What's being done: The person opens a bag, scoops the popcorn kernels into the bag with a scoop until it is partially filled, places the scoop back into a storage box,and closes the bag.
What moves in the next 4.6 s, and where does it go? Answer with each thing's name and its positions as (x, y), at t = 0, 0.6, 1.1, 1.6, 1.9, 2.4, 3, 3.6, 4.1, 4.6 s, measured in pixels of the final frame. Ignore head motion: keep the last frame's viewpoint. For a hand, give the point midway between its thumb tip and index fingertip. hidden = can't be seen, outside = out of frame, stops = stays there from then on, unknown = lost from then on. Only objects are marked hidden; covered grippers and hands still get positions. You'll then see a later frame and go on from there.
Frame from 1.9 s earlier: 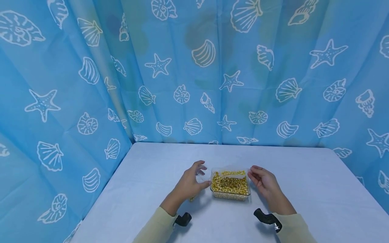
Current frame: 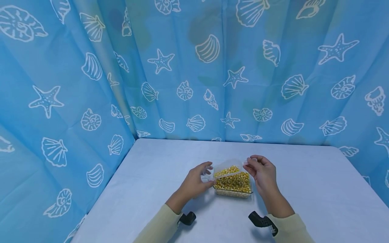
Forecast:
translucent plastic scoop: (229, 169) (228, 169) (227, 169) (228, 168) (232, 166) (251, 174) (250, 175) (245, 178) (242, 178) (241, 178)
left hand: (216, 169) (217, 169) (217, 169) (216, 169) (215, 167) (212, 162) (213, 164) (215, 167) stops
right hand: (249, 156) (248, 156) (248, 156) (249, 156) (255, 153) (266, 150) (255, 156) (255, 161) (254, 166) (256, 166)

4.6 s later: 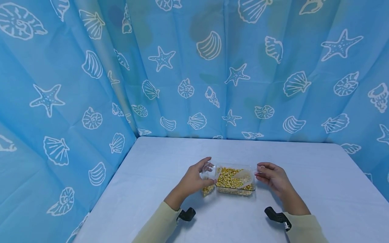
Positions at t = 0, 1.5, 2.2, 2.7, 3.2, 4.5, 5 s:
translucent plastic scoop: (243, 175) (238, 172) (240, 159) (236, 161) (233, 164) stops
right hand: (257, 164) (261, 161) (266, 153) (261, 152) (259, 152) stops

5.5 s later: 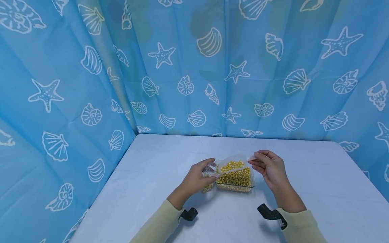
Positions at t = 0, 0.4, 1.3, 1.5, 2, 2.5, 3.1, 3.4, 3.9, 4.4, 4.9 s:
translucent plastic scoop: (232, 164) (231, 164) (231, 164) (231, 164) (245, 162) (236, 163) (238, 167) (239, 169) (237, 172) stops
right hand: (256, 150) (255, 150) (254, 151) (255, 150) (268, 146) (255, 152) (253, 157) (254, 157) (253, 159) stops

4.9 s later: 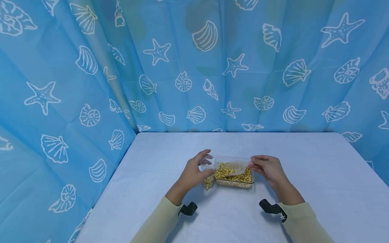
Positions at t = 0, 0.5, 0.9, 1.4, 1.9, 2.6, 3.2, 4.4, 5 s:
translucent plastic scoop: (236, 168) (235, 166) (237, 165) (240, 162) (239, 162) (241, 158) (240, 155) (234, 158) (234, 160)
right hand: (253, 156) (259, 156) (259, 153) (264, 150) (264, 150) (265, 147) (264, 143) (259, 144) (258, 147)

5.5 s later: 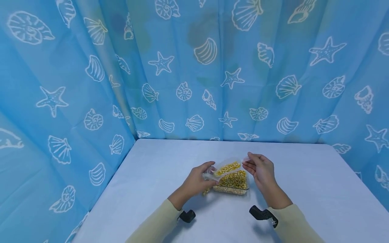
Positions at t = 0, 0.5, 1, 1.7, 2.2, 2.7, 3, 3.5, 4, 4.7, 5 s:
translucent plastic scoop: (227, 167) (225, 165) (223, 163) (223, 163) (220, 160) (223, 153) (234, 157) (247, 163) (244, 162) (242, 165) (243, 165)
left hand: (220, 170) (218, 167) (217, 165) (217, 166) (214, 164) (210, 159) (209, 161) (208, 162) (207, 163) (210, 163) (210, 165)
right hand: (249, 152) (247, 151) (246, 147) (246, 148) (241, 144) (243, 140) (251, 139) (262, 145) (249, 147) (245, 148) (251, 146)

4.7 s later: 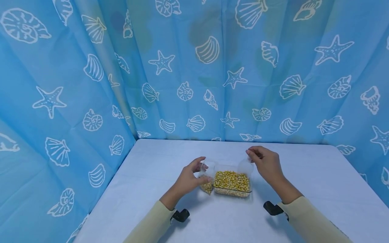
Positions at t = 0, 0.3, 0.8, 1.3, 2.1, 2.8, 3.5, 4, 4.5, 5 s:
translucent plastic scoop: (245, 167) (246, 167) (244, 171) (242, 174) (239, 178) (235, 179) (235, 175) (235, 171) (237, 169) (239, 166)
left hand: (211, 165) (212, 167) (213, 168) (213, 168) (214, 168) (214, 171) (219, 173) (216, 166) (217, 169) (219, 167)
right hand: (248, 150) (254, 148) (254, 151) (253, 156) (253, 160) (256, 163) (256, 158) (258, 160) (262, 157) (264, 156)

